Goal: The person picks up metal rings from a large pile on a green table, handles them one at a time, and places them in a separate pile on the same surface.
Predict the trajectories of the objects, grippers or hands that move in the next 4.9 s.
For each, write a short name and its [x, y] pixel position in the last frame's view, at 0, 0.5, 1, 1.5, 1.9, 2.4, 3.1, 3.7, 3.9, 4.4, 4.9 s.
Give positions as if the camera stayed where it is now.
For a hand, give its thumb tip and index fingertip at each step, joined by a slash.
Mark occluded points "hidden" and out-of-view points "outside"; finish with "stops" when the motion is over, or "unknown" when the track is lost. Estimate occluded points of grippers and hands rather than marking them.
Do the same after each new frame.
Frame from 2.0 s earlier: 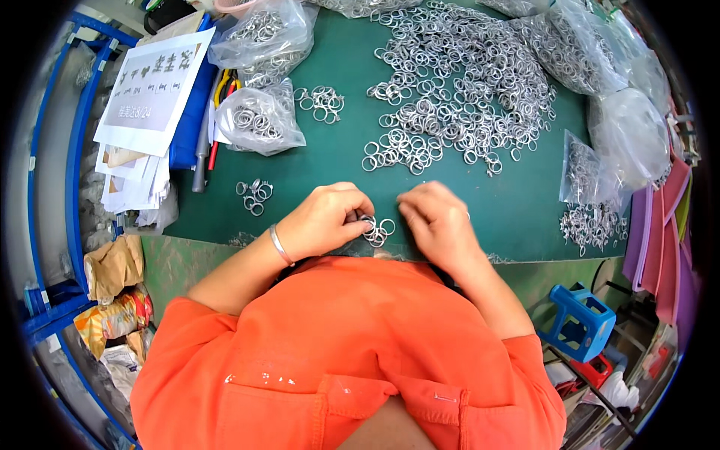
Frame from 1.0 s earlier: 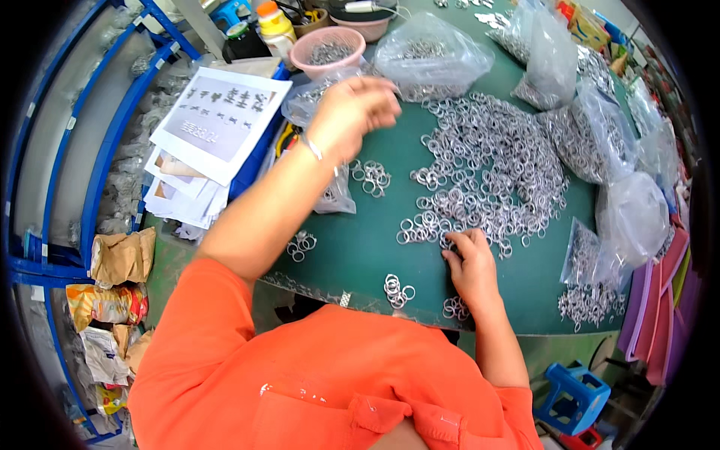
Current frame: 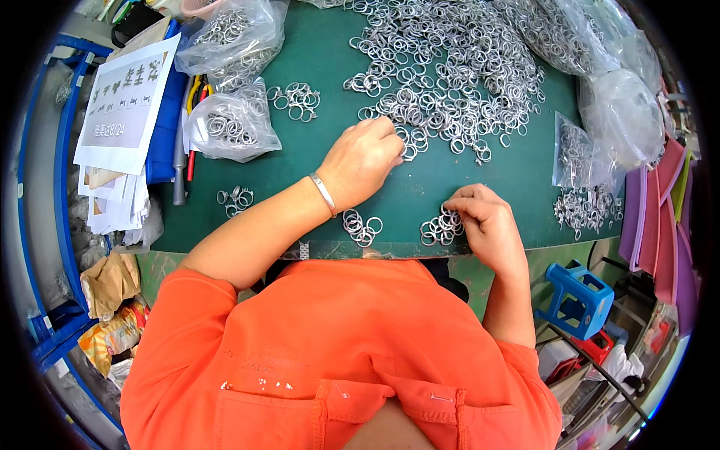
silver metal ring: [447, 209] [428, 170] [453, 203] hidden hidden hidden hidden hidden hidden hidden hidden
silver metal ring: hidden hidden hidden [387, 161] [418, 173] [448, 189] hidden hidden hidden hidden hidden
silver metal ring: hidden hidden hidden [374, 159] [382, 164] [412, 182] [425, 189] hidden hidden hidden hidden
silver metal ring: hidden hidden hidden hidden hidden hidden hidden [407, 155] [415, 160] [455, 196] hidden
silver metal ring: hidden hidden hidden hidden hidden hidden hidden [395, 155] [392, 158] [407, 171] [418, 177]
left hand: [393, 160]/[398, 150] [397, 164]/[400, 156] [396, 161]/[400, 155] [358, 155]/[371, 148] [374, 167]/[380, 154] [404, 179]/[404, 171] [412, 188]/[417, 170] [387, 164]/[390, 152] [385, 163]/[387, 154] [403, 172]/[402, 161] [408, 170]/[410, 164]
right hand: [458, 209]/[449, 201] [431, 168]/[427, 159] [460, 202]/[457, 192] [397, 167]/[398, 163] [424, 172]/[418, 176] [459, 183]/[448, 192] [427, 196]/[430, 182] [415, 153]/[408, 142] [420, 156]/[419, 150] [454, 203]/[453, 193] [420, 173]/[416, 163]

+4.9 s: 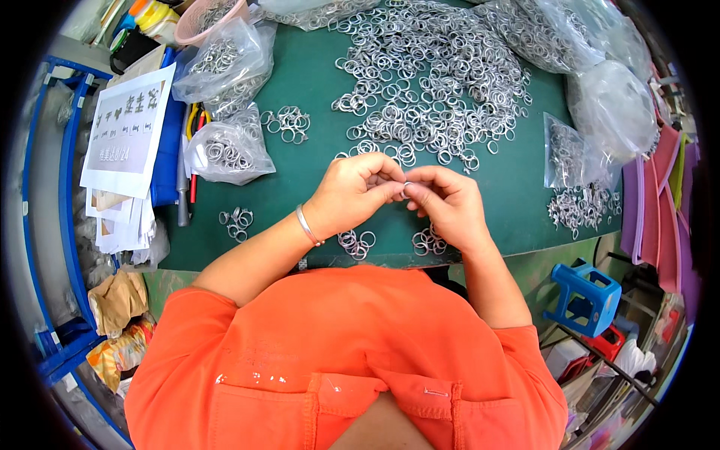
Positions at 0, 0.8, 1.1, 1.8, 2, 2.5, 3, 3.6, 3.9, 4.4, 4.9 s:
silver metal ring: [406, 190] [441, 208] [443, 206] hidden hidden hidden hidden hidden hidden hidden hidden
silver metal ring: hidden [390, 175] [387, 175] [375, 171] [375, 173] [389, 176] [388, 186] hidden hidden hidden hidden
silver metal ring: hidden hidden hidden [388, 173] [392, 177] [401, 191] hidden hidden hidden hidden hidden
silver metal ring: hidden hidden hidden hidden hidden hidden hidden [377, 173] [380, 182] [393, 193] [229, 70]
left hand: [396, 184]/[399, 178] [381, 177]/[387, 172] [380, 174]/[383, 168] [365, 178]/[364, 163] [367, 179]/[367, 164] [379, 185]/[380, 177] [377, 185]/[376, 175] [371, 177]/[371, 167] [377, 185]/[375, 175] [397, 201]/[396, 184] [215, 67]/[222, 68]
right hand: [408, 187]/[405, 177] [453, 205]/[451, 203] [452, 203]/[451, 200] [391, 177]/[394, 165] [390, 183]/[397, 167] [400, 198]/[404, 187] [394, 191]/[398, 180] [388, 182]/[390, 172] [383, 190]/[385, 179] [401, 196]/[402, 189] [387, 172]/[381, 163]

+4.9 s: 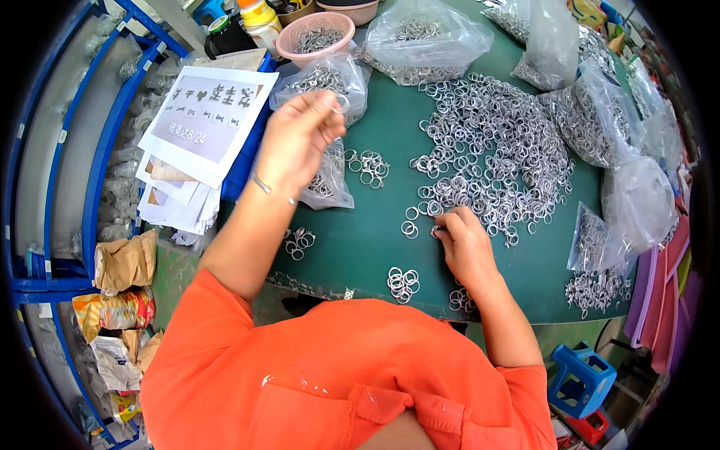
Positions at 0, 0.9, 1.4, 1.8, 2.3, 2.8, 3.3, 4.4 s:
silver metal ring: [436, 232] [447, 246] [468, 268] hidden hidden hidden hidden hidden
silver metal ring: hidden [438, 229] [438, 229] [446, 240] [466, 260] hidden hidden hidden
silver metal ring: [409, 229] [409, 229] [413, 230] [416, 231] [420, 232] [429, 260] hidden hidden
silver metal ring: hidden hidden hidden hidden hidden [450, 214] [456, 240] [434, 244]
left hand: [327, 96]/[332, 98] [297, 173]/[302, 169] [430, 233]/[437, 222] [437, 242]/[441, 232] [418, 234]/[423, 226] [428, 251]/[430, 238] [447, 250]/[447, 236] [432, 249]/[433, 239]
right hand: [442, 231]/[439, 222] [447, 247]/[446, 237] [467, 267]/[466, 258] [454, 250]/[456, 243] [468, 257]/[466, 253] [454, 216]/[457, 211] [457, 243]/[470, 234] [462, 263]/[474, 235]

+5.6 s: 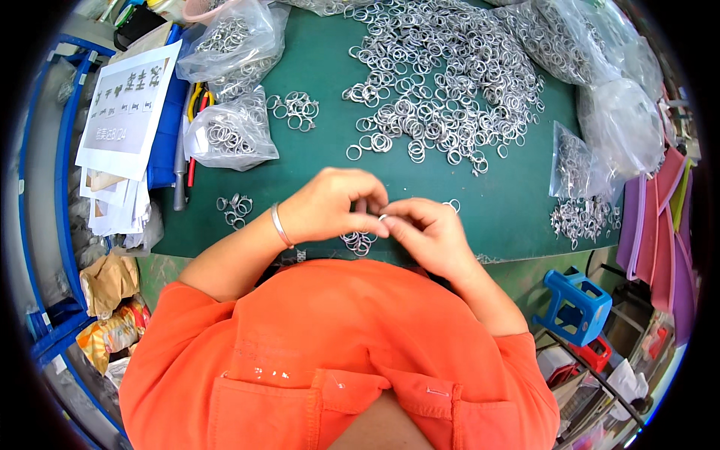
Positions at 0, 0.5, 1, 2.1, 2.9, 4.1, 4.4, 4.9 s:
silver metal ring: hidden hidden hidden [417, 145] [433, 173] hidden hidden hidden
silver metal ring: hidden hidden hidden hidden hidden [443, 151] [429, 151] [440, 169]
silver metal ring: hidden hidden hidden hidden hidden hidden [396, 133] [410, 165]
left hand: [379, 222]/[378, 202] [372, 178]/[372, 173] [406, 171]/[414, 155] [405, 148]/[414, 142] [426, 168]/[429, 170] [391, 148]/[390, 143] [395, 135]/[396, 125] [404, 164]/[406, 155]
right hand: [392, 217]/[389, 212] [423, 158]/[424, 151] [434, 180]/[433, 174] [439, 182]/[438, 170] [446, 182]/[440, 166] [444, 160]/[447, 152] [435, 158]/[435, 152] [440, 168]/[439, 158]

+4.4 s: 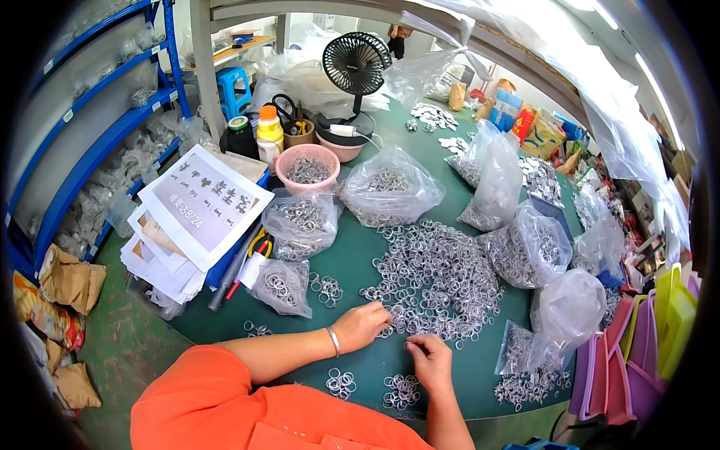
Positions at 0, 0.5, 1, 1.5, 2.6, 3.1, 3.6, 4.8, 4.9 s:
silver metal ring: [388, 325] [393, 347] [396, 357] [397, 360] hidden hidden hidden hidden hidden
silver metal ring: hidden hidden [423, 345] [409, 362] hidden hidden hidden hidden hidden
silver metal ring: hidden hidden hidden hidden hidden [401, 352] [409, 379] hidden hidden
silver metal ring: hidden hidden hidden hidden [378, 334] [383, 344] [387, 349] [360, 324] [318, 290]
left hand: [387, 326]/[389, 319] [389, 346]/[391, 341] [389, 356]/[392, 345] [390, 360]/[393, 352] [373, 339]/[380, 329] [370, 350]/[377, 343] [385, 348]/[389, 341] [351, 321]/[354, 318] [312, 287]/[315, 283]
right hand: [410, 346]/[411, 342] [412, 352]/[413, 345] [423, 354]/[425, 350] [414, 361]/[413, 354] [405, 359]/[401, 350] [404, 353]/[404, 348] [420, 379]/[413, 372] [411, 358]/[407, 352] [412, 356]/[409, 350]

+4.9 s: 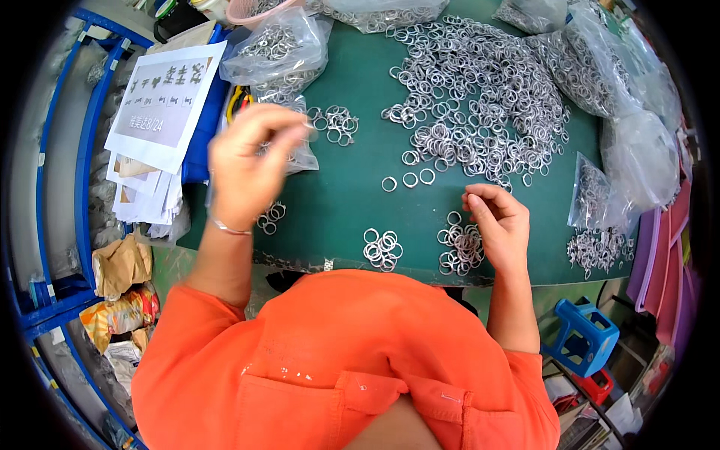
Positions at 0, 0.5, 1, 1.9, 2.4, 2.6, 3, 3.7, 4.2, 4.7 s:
silver metal ring: [411, 179] [411, 179] [435, 176] [436, 186] hidden hidden hidden hidden hidden hidden
silver metal ring: [389, 183] [389, 183] [415, 180] [415, 185] [438, 201] [434, 227] stops
silver metal ring: hidden hidden hidden hidden hidden hidden [413, 158] [427, 173] [407, 165] [341, 137]
silver metal ring: hidden hidden hidden hidden hidden hidden hidden [443, 163] [440, 166] [442, 194]
left hand: [300, 126]/[302, 119] outside [408, 190]/[410, 181] [412, 189]/[415, 177] [432, 195]/[431, 185] [421, 180]/[420, 168] [409, 164]/[415, 152] [419, 180]/[419, 160] [397, 161]/[401, 153] [328, 139]/[333, 134]
right hand: [470, 198]/[465, 189] [460, 197]/[459, 186] [439, 183]/[439, 177] [434, 192]/[452, 166] [444, 215]/[450, 203] [455, 206]/[451, 193] [470, 214]/[481, 188] [443, 172]/[448, 164] [443, 178]/[445, 170] [444, 194]/[445, 183]

